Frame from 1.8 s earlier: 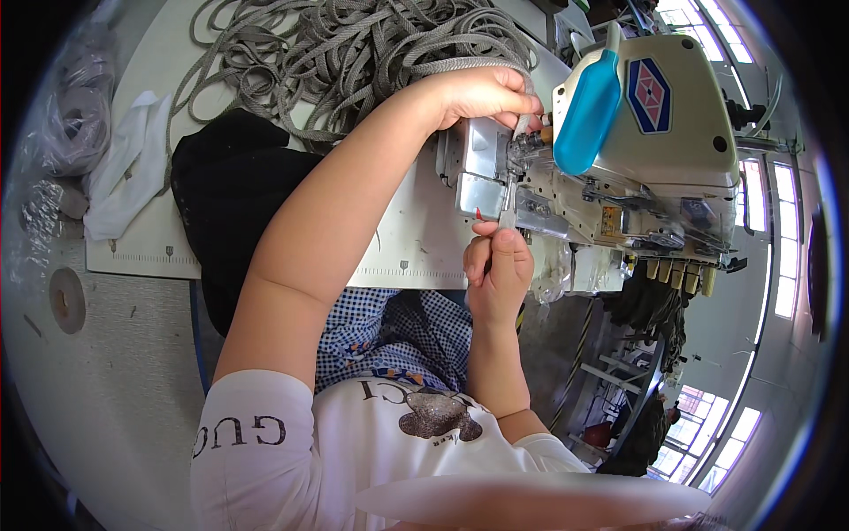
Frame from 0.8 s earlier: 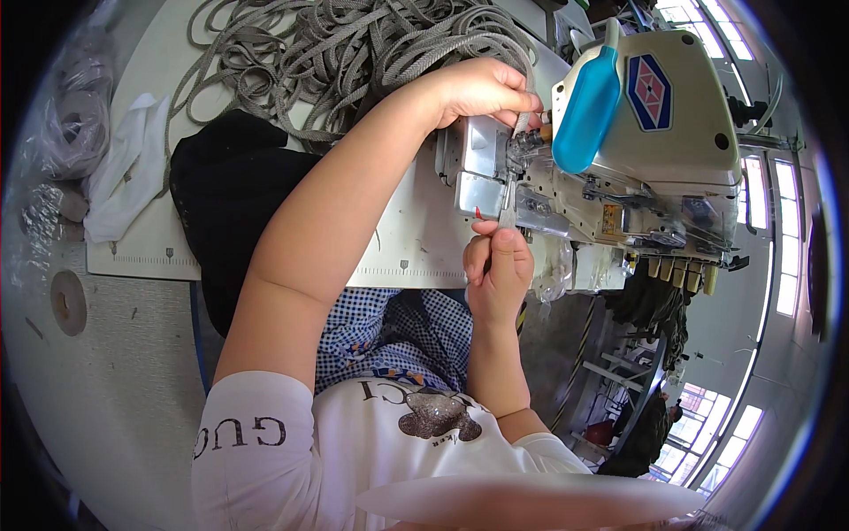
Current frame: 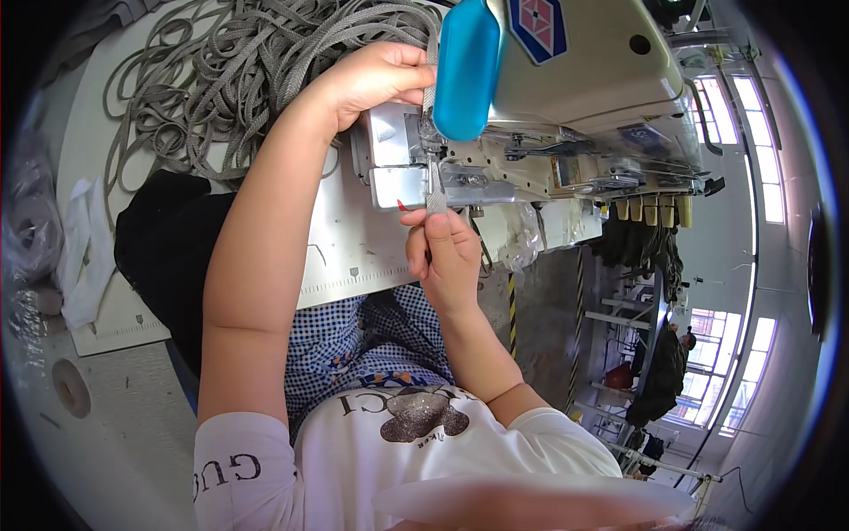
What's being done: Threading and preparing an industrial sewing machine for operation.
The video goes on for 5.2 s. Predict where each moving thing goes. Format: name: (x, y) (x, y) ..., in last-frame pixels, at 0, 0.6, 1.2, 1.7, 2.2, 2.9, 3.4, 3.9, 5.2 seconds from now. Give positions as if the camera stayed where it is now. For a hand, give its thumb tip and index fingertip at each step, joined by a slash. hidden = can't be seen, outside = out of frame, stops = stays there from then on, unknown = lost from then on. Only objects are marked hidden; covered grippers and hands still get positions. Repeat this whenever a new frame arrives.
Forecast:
long gray woven strap: (435, 196) (437, 197) (435, 199) (438, 197) (442, 197) (444, 193) (447, 193) stops
black thread snips: (480, 246) (480, 246) (477, 241) (459, 226) stops
right hand: (438, 214)/(407, 222) (435, 219)/(406, 222) (487, 255)/(490, 240) (465, 235)/(462, 221) (447, 228)/(418, 223) (448, 209)/(419, 218) stops

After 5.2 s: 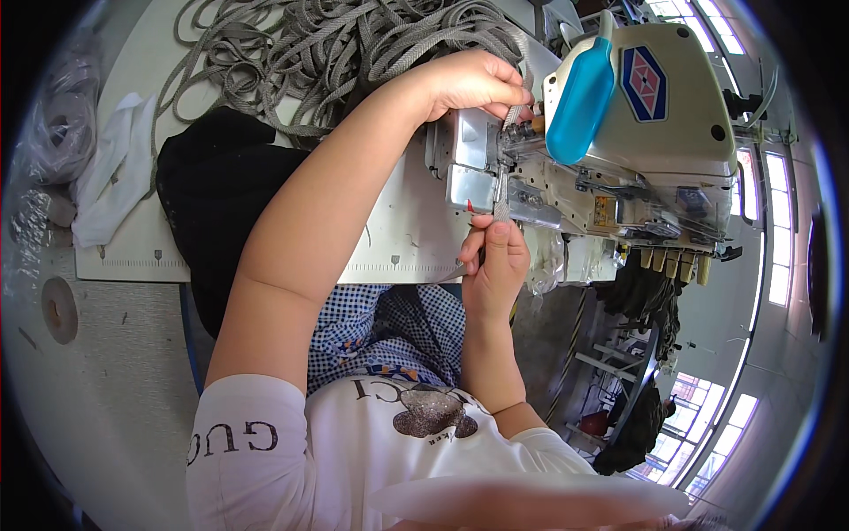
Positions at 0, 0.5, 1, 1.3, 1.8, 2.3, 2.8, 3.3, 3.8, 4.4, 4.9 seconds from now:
long gray woven strap: (501, 207) (502, 207) (500, 207) (501, 207) (499, 208) (489, 204) (464, 189) (474, 175) stops
roll of gray tape: (60, 309) (60, 309) (60, 309) (60, 309) (60, 309) (60, 309) (60, 309) (60, 309) (59, 296) (80, 284) (65, 346)
left hand: (529, 100)/(531, 104) (529, 96)/(528, 102) (529, 97)/(529, 102) (530, 98)/(530, 101) (531, 93)/(525, 96) (527, 71)/(518, 81) (460, 72)/(453, 72) (316, 103)/(317, 93) (54, 295)/(40, 299) (97, 282)/(68, 279) (77, 366)/(71, 355)

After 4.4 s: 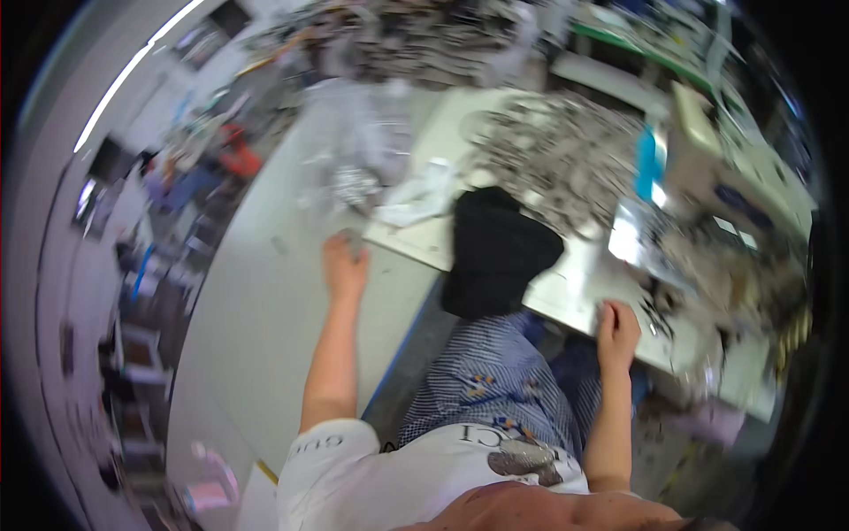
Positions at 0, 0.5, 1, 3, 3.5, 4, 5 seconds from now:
roll of gray tape: (353, 243) (326, 256) (532, 331) (553, 356) (553, 355) (555, 357) (558, 366)
black thread snips: (657, 316) (651, 315) (635, 320) hidden (568, 391) (569, 392) (557, 394)
left hand: (364, 252)/(343, 237) (326, 269)/(321, 265) (500, 328)/(520, 328) (540, 386)/(540, 358) (542, 385)/(541, 357) (543, 386)/(541, 360) (546, 394)/(544, 363)
right hand: (612, 309)/(611, 306) (659, 333)/(666, 329) (647, 334)/(653, 327) unknown

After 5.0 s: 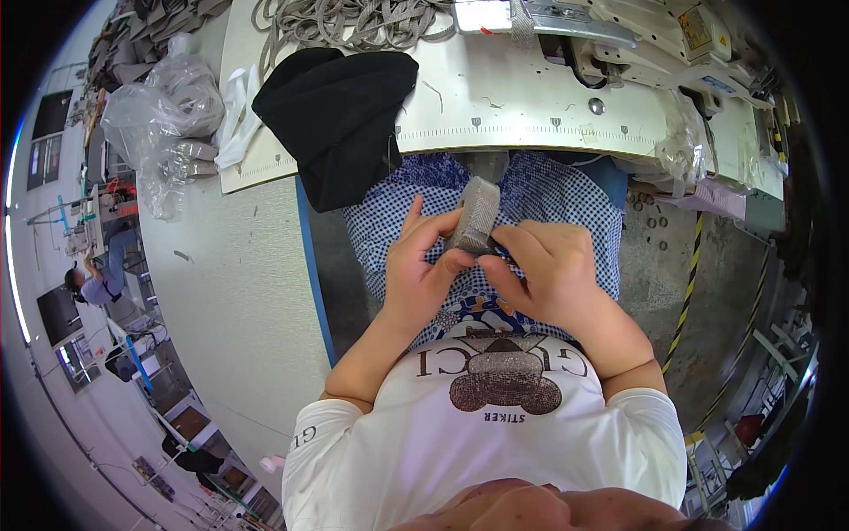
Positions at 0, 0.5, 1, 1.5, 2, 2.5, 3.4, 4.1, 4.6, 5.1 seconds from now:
roll of gray tape: (476, 216) (473, 212) (471, 216) (473, 212) (472, 214) (469, 211) (477, 222) (472, 207) (478, 199) (430, 173)
black thread snips: (499, 250) (505, 249) (485, 258) (502, 253) (504, 257) (522, 244) (513, 228) (507, 232) (497, 244) (494, 253)
left hand: (479, 260)/(464, 214) (471, 259)/(461, 211) (469, 260)/(461, 214) (475, 259)/(461, 210) (478, 259)/(462, 213) (470, 253)/(460, 208) (487, 253)/(475, 213) (492, 253)/(468, 214) (477, 224)/(477, 209) (417, 177)/(428, 167)
right hand: (491, 263)/(504, 240) (490, 257)/(502, 236) (486, 268)/(496, 248) (490, 260)/(501, 243) (491, 263)/(500, 249) (501, 252)/(511, 236) (510, 228)/(491, 204) (496, 234)/(497, 215) (496, 242)/(495, 227) (496, 255)/(488, 243)

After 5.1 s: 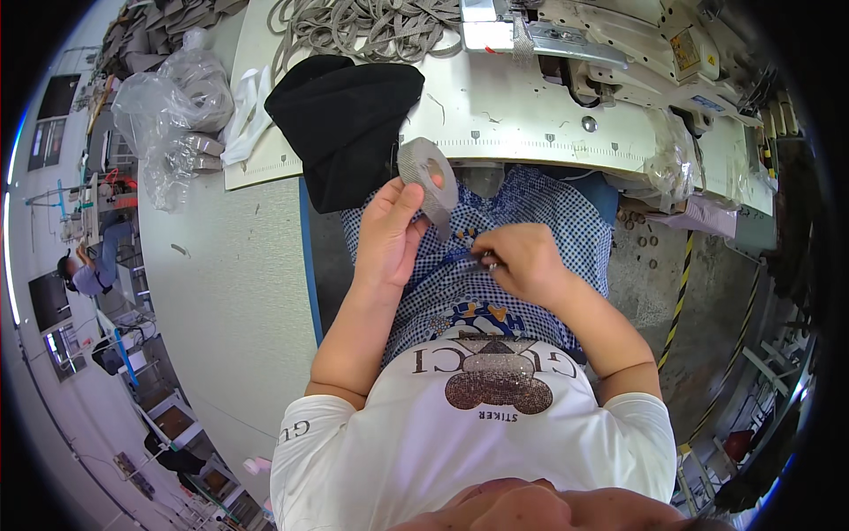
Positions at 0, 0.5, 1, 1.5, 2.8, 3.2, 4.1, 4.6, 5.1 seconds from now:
roll of gray tape: (428, 181) (445, 184) (455, 195) (326, 142) (434, 95) (446, 93) stops
black thread snips: (487, 259) (465, 227) (491, 253) (512, 276) (681, 264) (700, 277) (735, 311) (744, 315) (711, 306)
left hand: (417, 184)/(427, 176) (448, 203)/(445, 191) (443, 199)/(454, 195) (298, 156)/(315, 137) (449, 120)/(434, 92) (546, 210)/(553, 193) (580, 262)/(577, 259) (579, 248)/(577, 247) (561, 224)/(554, 228)
right hand: (489, 261)/(481, 248) (483, 226)/(471, 211) (490, 244)/(476, 234) (532, 275)/(525, 266) (668, 251)/(664, 246) (687, 266)/(676, 253) (730, 299)/(727, 289) (739, 306)/(737, 298) (704, 304)/(699, 296)

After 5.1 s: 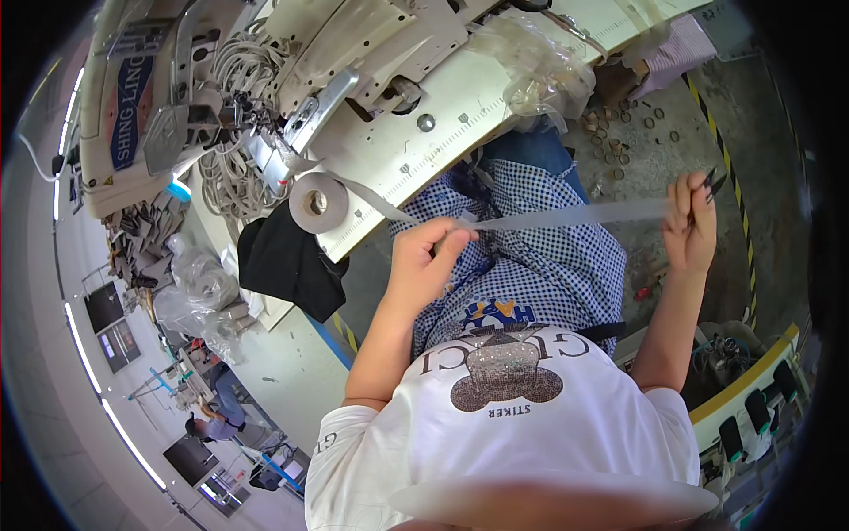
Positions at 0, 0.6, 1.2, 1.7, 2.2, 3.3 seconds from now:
black thread snips: (712, 185) (652, 126) hidden hidden hidden (514, 227)
left hand: (463, 235)/(467, 238) (461, 290)/(469, 297) (457, 253)/(472, 274) (482, 255)/(489, 262) (494, 269)/(490, 265) (467, 251)/(483, 236)
right hand: (702, 188)/(690, 184) (644, 125)/(632, 118) (607, 151)/(602, 146) (548, 237)/(534, 249) (503, 260)/(503, 270) (489, 238)/(486, 228)

